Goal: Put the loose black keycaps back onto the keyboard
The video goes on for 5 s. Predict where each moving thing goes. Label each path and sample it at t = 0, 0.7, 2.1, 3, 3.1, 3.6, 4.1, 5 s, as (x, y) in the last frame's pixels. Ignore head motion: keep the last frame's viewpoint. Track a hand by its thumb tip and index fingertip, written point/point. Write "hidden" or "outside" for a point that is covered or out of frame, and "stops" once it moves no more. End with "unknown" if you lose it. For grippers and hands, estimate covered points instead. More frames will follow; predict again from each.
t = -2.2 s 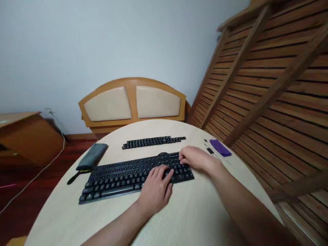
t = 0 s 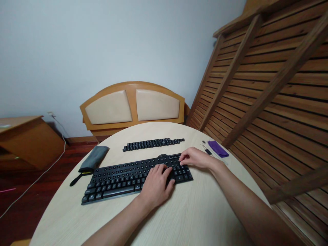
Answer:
black keycap: (178, 142) (178, 142) (180, 142) (180, 163) (180, 163) (179, 164) stops
left hand: (173, 179)/(173, 168) (181, 167)/(181, 165) (179, 169)/(179, 165) (178, 167)/(180, 162) (178, 167)/(180, 163) (176, 166)/(179, 163) (177, 170)/(180, 166) (176, 168)/(178, 167)
right hand: (180, 164)/(179, 164) (182, 168)/(182, 167) (180, 145)/(178, 141) (179, 165)/(181, 163) (179, 165)/(180, 164) (182, 163)/(178, 160) (182, 164)/(178, 160) (179, 168)/(179, 167)

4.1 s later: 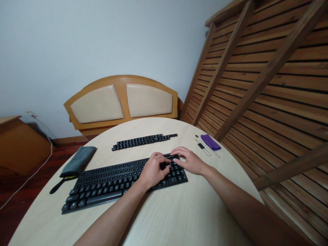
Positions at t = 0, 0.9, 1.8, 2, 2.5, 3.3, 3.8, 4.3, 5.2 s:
black keycap: (169, 138) (169, 138) (169, 138) (169, 138) (169, 138) (173, 143) (169, 149) (164, 158) (164, 160)
left hand: (169, 166)/(172, 163) (169, 164)/(170, 163) (169, 165)/(169, 165) (165, 164)/(167, 159) (163, 162)/(163, 156) (163, 162)/(163, 156) (164, 162)/(163, 156) (165, 162)/(165, 157) (164, 164)/(165, 162)
right hand: (174, 160)/(171, 156) (171, 164)/(172, 164) (172, 163)/(171, 163) (173, 163)/(170, 157) (174, 146)/(171, 144) (173, 144)/(171, 143) (169, 150)/(167, 151) (166, 160)/(166, 159) (166, 162)/(166, 163)

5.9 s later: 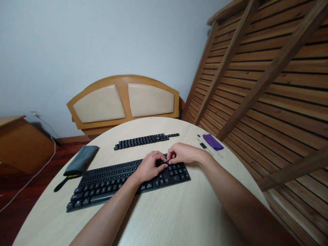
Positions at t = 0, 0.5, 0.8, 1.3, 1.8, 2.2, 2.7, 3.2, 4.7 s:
black keycap: (178, 135) (178, 135) (178, 135) (178, 135) (178, 135) (178, 135) (178, 135) (182, 138) (179, 154)
right hand: (172, 163)/(168, 162) (172, 164)/(169, 163) (171, 164)/(169, 164) (170, 164)/(169, 164) (170, 163)/(169, 163) (170, 155)/(170, 158) (181, 139)/(180, 131) (182, 140)/(181, 138) (182, 157)/(180, 158)

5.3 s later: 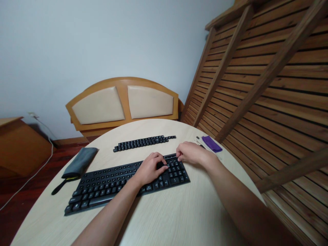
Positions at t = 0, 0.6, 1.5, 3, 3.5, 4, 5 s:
black keyboard: (128, 182) (128, 182) (128, 182) (128, 182) (123, 192) stops
black keycap: (175, 137) (175, 137) (175, 137) (170, 153) (168, 161) (172, 161) (169, 161)
right hand: (180, 160)/(178, 159) (181, 160)/(179, 160) (177, 142)/(176, 134) (170, 155)/(168, 153) (173, 163)/(168, 159) (174, 163)/(174, 164) (175, 165)/(173, 165)

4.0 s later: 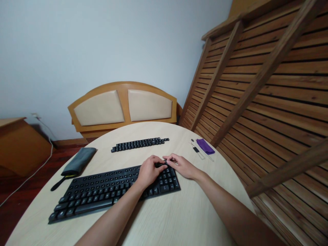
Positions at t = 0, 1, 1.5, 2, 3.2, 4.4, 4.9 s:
left hand: (166, 166)/(166, 164) (161, 164)/(164, 163) (158, 160)/(162, 161) (161, 163)/(163, 162) (165, 167)/(165, 167) (161, 183)/(158, 165) unknown
right hand: (167, 162)/(168, 164) (168, 165)/(166, 165) (167, 164)/(166, 165) (167, 166)/(166, 166) (168, 167)/(167, 168) (174, 154)/(172, 150) (170, 146)/(170, 137)

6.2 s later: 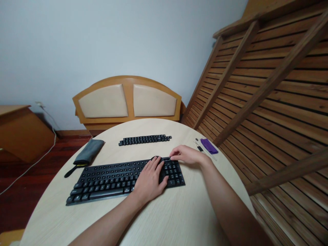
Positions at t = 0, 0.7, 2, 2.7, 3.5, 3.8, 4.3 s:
black keycap: (170, 137) (170, 137) (170, 137) (170, 137) (170, 154) (165, 160) (164, 161)
right hand: (170, 159)/(169, 160) (169, 164)/(168, 162) (171, 162)/(169, 163) (173, 140)/(171, 135) (171, 155)/(169, 156) (166, 161)/(164, 162) (165, 163)/(164, 162)

